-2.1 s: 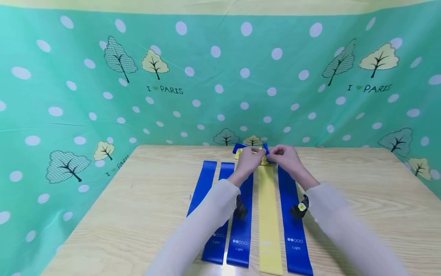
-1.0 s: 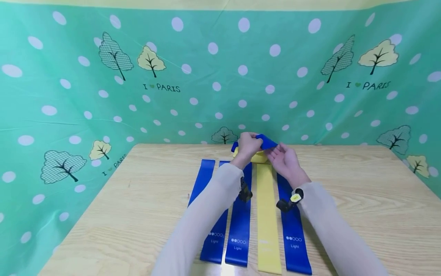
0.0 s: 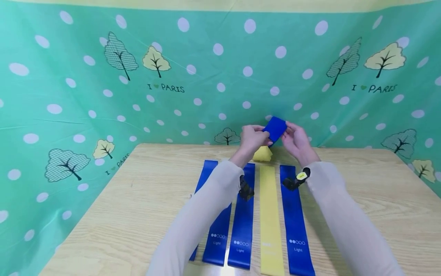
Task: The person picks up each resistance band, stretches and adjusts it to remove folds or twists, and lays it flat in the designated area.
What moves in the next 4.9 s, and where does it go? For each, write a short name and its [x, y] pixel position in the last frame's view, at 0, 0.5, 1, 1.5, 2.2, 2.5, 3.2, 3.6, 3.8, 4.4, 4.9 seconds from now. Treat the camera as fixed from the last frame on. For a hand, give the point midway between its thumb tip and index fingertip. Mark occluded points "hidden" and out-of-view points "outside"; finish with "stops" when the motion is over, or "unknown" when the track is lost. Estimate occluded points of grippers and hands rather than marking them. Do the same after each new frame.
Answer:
blue resistance band: [275, 129] [276, 131] [278, 141] [281, 143] [277, 149] [280, 141] [279, 127] [281, 145] [283, 136] [290, 147] [299, 158]
left hand: [267, 132] [265, 135] [265, 130] [273, 130] [275, 130] [277, 128] [283, 122] [281, 123] [282, 133] [285, 158] [291, 178]
right hand: [282, 120] [287, 121] [284, 133] [291, 140] [277, 129] [279, 120] [280, 96] [282, 91] [284, 92] [295, 98] [305, 108]

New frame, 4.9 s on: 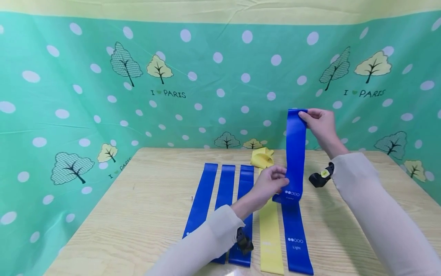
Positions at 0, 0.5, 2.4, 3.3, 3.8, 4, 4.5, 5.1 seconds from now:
blue resistance band: [295, 157] [300, 174] [316, 213] [317, 218] [313, 224] stops
yellow resistance band: [262, 158] [262, 158] [262, 158] [262, 158] [262, 158] [262, 158] [258, 155] [253, 151]
left hand: [288, 177] [299, 200] [321, 256] [328, 267] [307, 226] [297, 213] [264, 179] [248, 167]
right hand: [300, 111] [299, 125] [305, 168] [300, 164] [285, 159] [281, 159] [268, 158] [273, 150]

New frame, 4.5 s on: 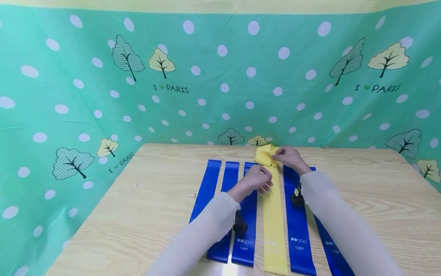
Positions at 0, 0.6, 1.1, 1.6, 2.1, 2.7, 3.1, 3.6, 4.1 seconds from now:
yellow resistance band: [266, 155] [268, 153] [263, 155] [262, 157] [265, 162] [276, 167] [282, 166] [293, 173] [305, 181]
left hand: [269, 178] [253, 165] [256, 162] [255, 164] [262, 173] [274, 184] [281, 190] [294, 209] [309, 224]
right hand: [273, 156] [279, 148] [265, 150] [258, 158] [261, 156] [272, 146] [279, 140] [287, 134] [297, 135]

